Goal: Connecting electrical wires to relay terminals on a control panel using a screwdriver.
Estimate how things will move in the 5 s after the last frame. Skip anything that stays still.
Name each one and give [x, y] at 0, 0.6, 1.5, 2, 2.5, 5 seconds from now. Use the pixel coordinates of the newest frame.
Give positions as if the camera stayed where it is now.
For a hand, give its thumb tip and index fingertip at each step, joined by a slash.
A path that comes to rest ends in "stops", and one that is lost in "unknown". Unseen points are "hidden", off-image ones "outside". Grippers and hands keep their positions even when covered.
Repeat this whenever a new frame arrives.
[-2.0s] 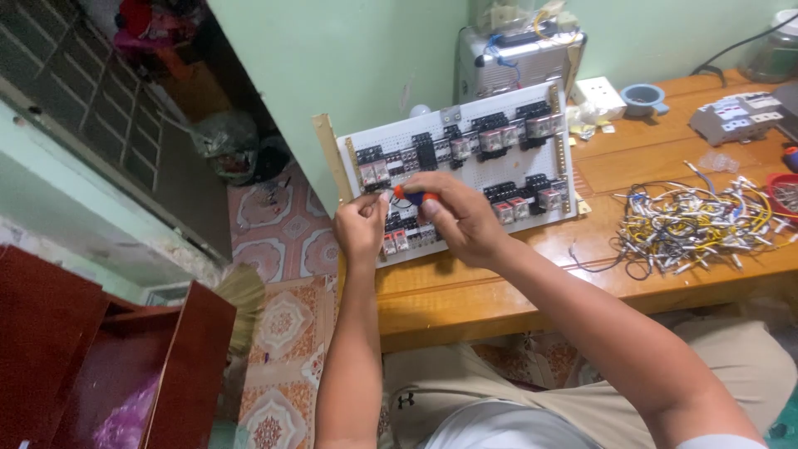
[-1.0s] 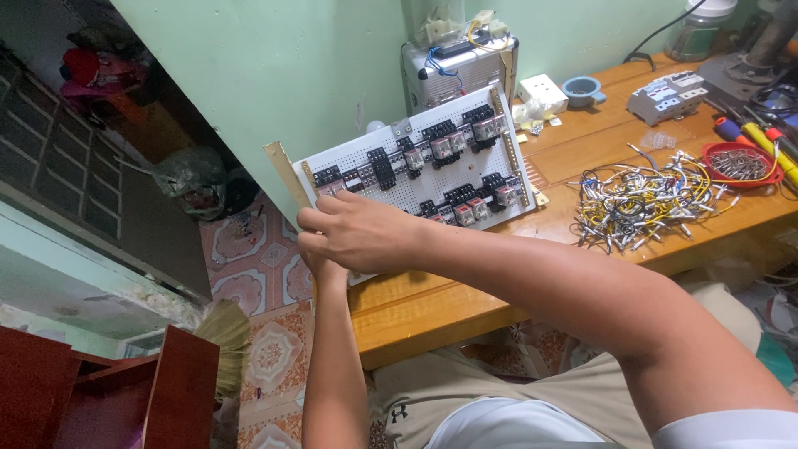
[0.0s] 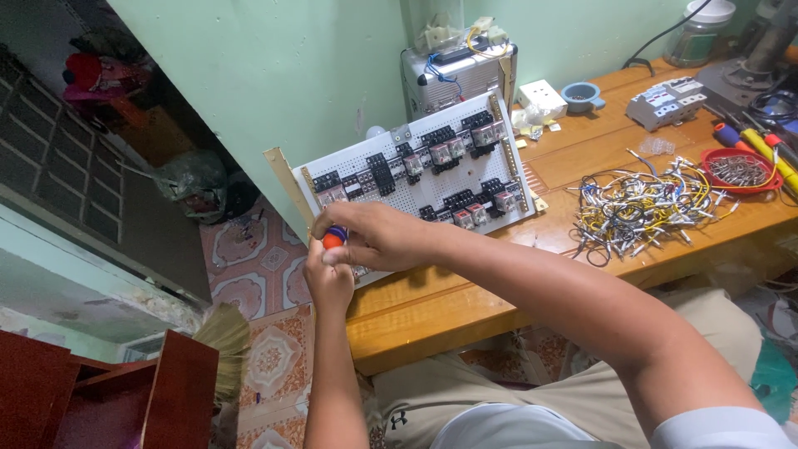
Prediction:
blue and orange screwdriver handle: [334, 237] [338, 231] [339, 231] [334, 238] [350, 259] hidden
left hand: [338, 261]/[339, 237] [338, 260]/[342, 247] [337, 262]/[341, 248] [341, 260]/[342, 250] [346, 260]/[345, 247] [358, 210]/[352, 206]
right hand: [321, 255]/[314, 238] [325, 259]/[321, 227] [327, 259]/[324, 226] [325, 257]/[317, 237] [343, 276]/[326, 254] unknown

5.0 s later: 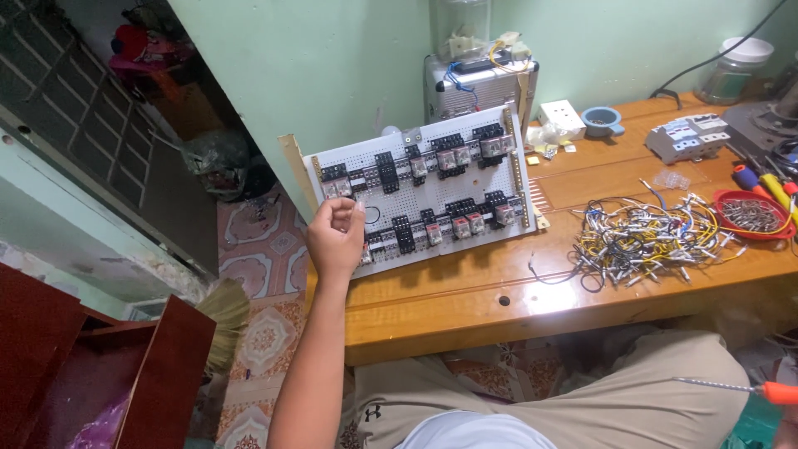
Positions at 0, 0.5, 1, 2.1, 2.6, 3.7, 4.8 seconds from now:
blue and orange screwdriver handle: hidden hidden [750, 384] [499, 248] [388, 200] hidden hidden
metal screwdriver shaft: hidden hidden [670, 378] [434, 269] [350, 196] hidden hidden
left hand: [358, 207]/[353, 203] [361, 213]/[355, 214] [364, 212]/[357, 226] [355, 218]/[352, 223] [357, 218]/[352, 218] [349, 216]/[349, 214] [343, 265]/[339, 264]

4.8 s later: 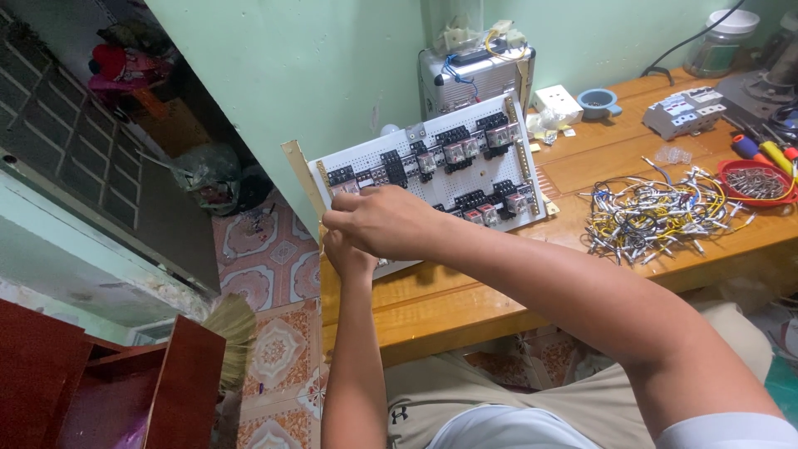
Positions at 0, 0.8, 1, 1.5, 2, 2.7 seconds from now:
left hand: [354, 273]/[349, 272] [372, 226]/[364, 228] [374, 225]/[366, 228] [372, 225]/[366, 229] [368, 224]/[358, 222] [360, 217]/[349, 226]
right hand: [347, 230]/[336, 224] [337, 248]/[334, 221] [340, 243]/[333, 227] [343, 246]/[335, 224] [348, 248]/[347, 221] [347, 236]/[325, 228]

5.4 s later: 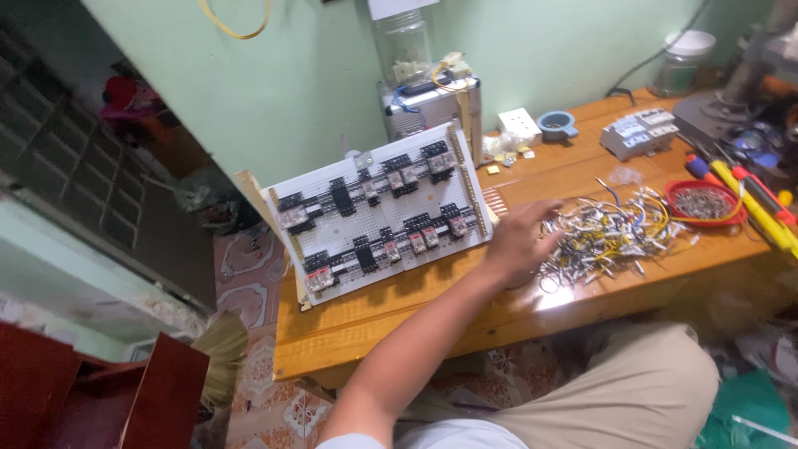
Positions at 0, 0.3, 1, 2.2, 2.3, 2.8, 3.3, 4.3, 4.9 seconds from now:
blue and orange screwdriver handle: hidden outside [693, 405] [700, 431] [699, 432] [704, 400] [424, 388] [405, 418] [284, 410]
metal screwdriver shaft: hidden outside hidden hidden hidden hidden hidden hidden [585, 350]
left hand: [562, 235]/[563, 206] [538, 273]/[528, 239] [438, 266]/[426, 239] [328, 279]/[322, 259] [329, 279]/[322, 259] [332, 283]/[312, 257] [422, 398]/[428, 356] [421, 432]/[409, 415] [283, 420]/[313, 400]

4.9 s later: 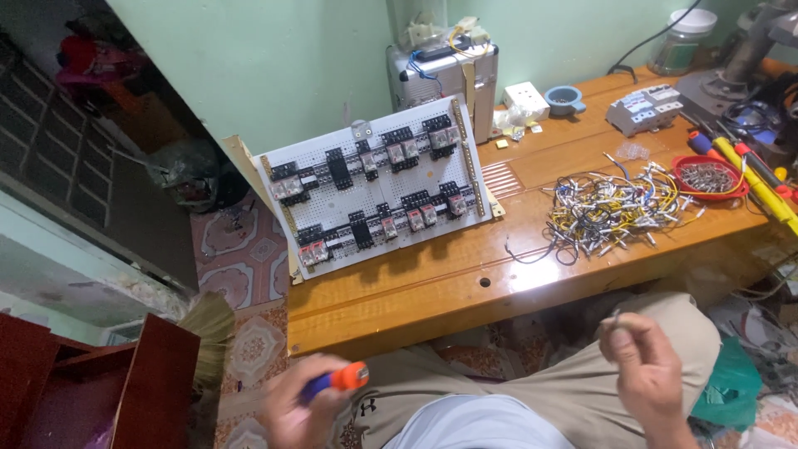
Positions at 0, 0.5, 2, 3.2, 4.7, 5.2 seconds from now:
blue and orange screwdriver handle: [332, 383] [446, 374] [452, 402] [476, 413] [551, 268] [514, 246]
metal screwdriver shaft: [615, 319] [531, 369] [494, 381] [528, 387] [505, 232] [488, 218]
left hand: [337, 392]/[356, 373] [459, 376]/[477, 358] [453, 401]/[475, 386] [482, 400]/[510, 392] [454, 229]/[454, 195] [459, 224]/[459, 195]
right hand: [614, 336]/[604, 327] [551, 367]/[557, 340] [525, 372]/[515, 369] [553, 383]/[534, 384] [532, 267]/[537, 255] [501, 245]/[506, 234]

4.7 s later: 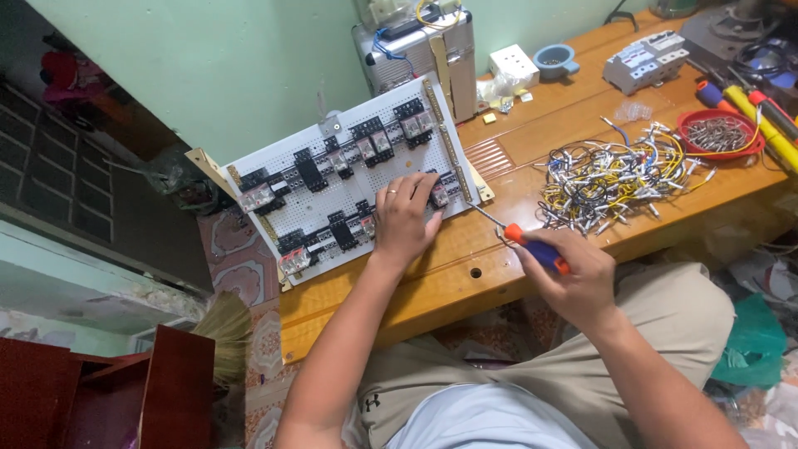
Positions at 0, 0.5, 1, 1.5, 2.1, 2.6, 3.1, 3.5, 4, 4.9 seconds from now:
blue and orange screwdriver handle: [539, 251] [501, 229] [486, 221] [476, 206] [510, 170] [459, 193] [453, 184] [451, 185] [451, 184] [432, 191]
metal screwdriver shaft: [487, 216] [470, 202] [461, 213] [455, 197] hidden hidden hidden hidden hidden hidden
left hand: [440, 213]/[435, 178] [446, 207]/[443, 176] [452, 200]/[441, 179] [448, 197]/[441, 178] [451, 195]/[440, 177] [451, 197]/[440, 172] [450, 200]/[440, 172] [452, 200]/[438, 177] [452, 198]/[438, 177] [434, 204]/[423, 185]
right hand: [518, 251]/[523, 239] [486, 229]/[491, 217] [475, 218]/[482, 211] [465, 212]/[473, 200] [491, 185]/[492, 177] [466, 206]/[451, 180] [461, 200]/[449, 179] [461, 200]/[449, 178] [456, 199]/[449, 180] [439, 206]/[438, 185]

